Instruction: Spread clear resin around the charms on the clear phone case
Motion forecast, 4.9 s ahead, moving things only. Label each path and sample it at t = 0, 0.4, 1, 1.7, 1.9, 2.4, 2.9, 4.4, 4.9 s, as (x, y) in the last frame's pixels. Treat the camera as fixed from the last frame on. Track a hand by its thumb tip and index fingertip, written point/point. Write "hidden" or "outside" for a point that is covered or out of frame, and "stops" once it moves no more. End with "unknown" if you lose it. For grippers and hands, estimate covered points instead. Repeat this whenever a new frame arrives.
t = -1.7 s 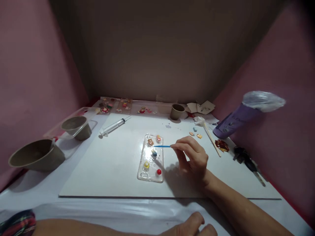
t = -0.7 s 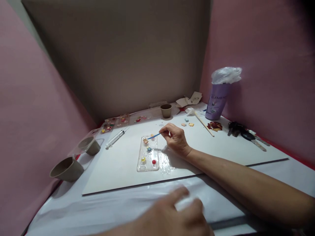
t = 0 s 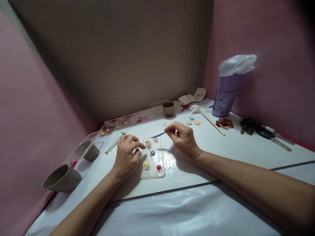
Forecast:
blue plastic spatula: (160, 134) (160, 135) (160, 136) (160, 136) (160, 136) (160, 136) (160, 138) (157, 125) (158, 138)
left hand: (137, 150)/(145, 150) (140, 151)/(150, 151) (140, 151)/(150, 151) (141, 151)/(151, 151) (141, 152)/(151, 151) (140, 152)/(150, 151) (138, 150)/(147, 152) (129, 146)/(136, 140) (132, 146)/(138, 141)
right hand: (169, 131)/(165, 132) (168, 131)/(165, 133) (168, 132)/(165, 134) (167, 132)/(164, 134) (168, 132)/(165, 134) (167, 132)/(164, 134) (168, 134)/(165, 136) (166, 132)/(160, 126) (169, 130)/(166, 133)

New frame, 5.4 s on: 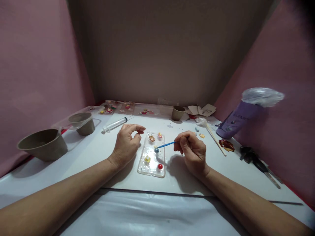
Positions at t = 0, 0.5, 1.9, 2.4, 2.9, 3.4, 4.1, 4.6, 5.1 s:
blue plastic spatula: (168, 144) (167, 145) (169, 158) (169, 158) (168, 157) (171, 157) (172, 158) (171, 154) (173, 146)
left hand: (137, 134)/(145, 130) (139, 134)/(147, 131) (140, 135)/(147, 133) (140, 135)/(147, 133) (140, 135)/(148, 133) (150, 157)/(160, 165) (149, 160)/(163, 169) stops
right hand: (182, 137)/(176, 142) (180, 138)/(175, 143) (177, 136)/(176, 148) (178, 136)/(176, 147) (177, 137)/(176, 148) (179, 134)/(178, 146) (177, 134)/(178, 146) (177, 133)/(177, 144) (179, 130)/(180, 139)

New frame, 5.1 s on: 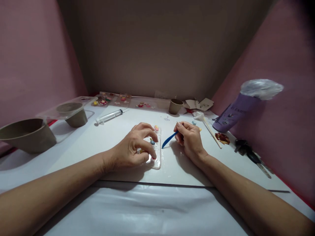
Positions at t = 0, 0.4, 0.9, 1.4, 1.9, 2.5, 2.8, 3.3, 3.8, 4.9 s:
blue plastic spatula: (169, 139) (168, 141) (168, 142) (169, 140) (168, 141) (168, 143) (167, 145) (167, 146) (167, 147) (165, 153)
right hand: (176, 122)/(176, 132) (173, 124)/(174, 134) (173, 123)/(175, 132) (174, 122)/(173, 132) (172, 123)/(170, 129) (170, 124)/(169, 131) (170, 125)/(169, 132) (168, 128)/(166, 134) (169, 129)/(166, 130) (164, 136)/(163, 137)

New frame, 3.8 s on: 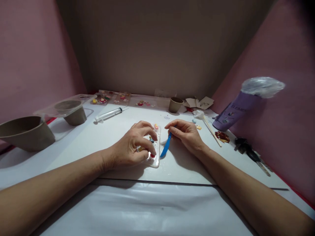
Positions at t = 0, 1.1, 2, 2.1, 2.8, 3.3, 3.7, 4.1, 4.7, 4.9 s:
left hand: (144, 150)/(157, 158) (146, 150)/(157, 159) (149, 149)/(160, 155) (148, 150)/(160, 155) (150, 148)/(160, 152) (150, 148)/(160, 153) (153, 149)/(159, 154) stops
right hand: (168, 127)/(166, 128) (164, 134)/(163, 136) (166, 130)/(164, 131) stops

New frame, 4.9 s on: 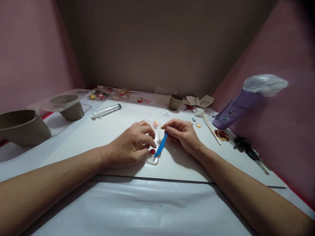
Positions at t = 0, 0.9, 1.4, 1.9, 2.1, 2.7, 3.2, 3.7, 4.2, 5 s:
left hand: (152, 146)/(158, 151) (152, 148)/(157, 152) (151, 148)/(157, 152) (150, 148)/(158, 152) (150, 148)/(158, 152) (152, 148)/(159, 152) (151, 147)/(157, 152) (152, 147)/(159, 152) (147, 140)/(163, 137) (143, 121)/(148, 115)

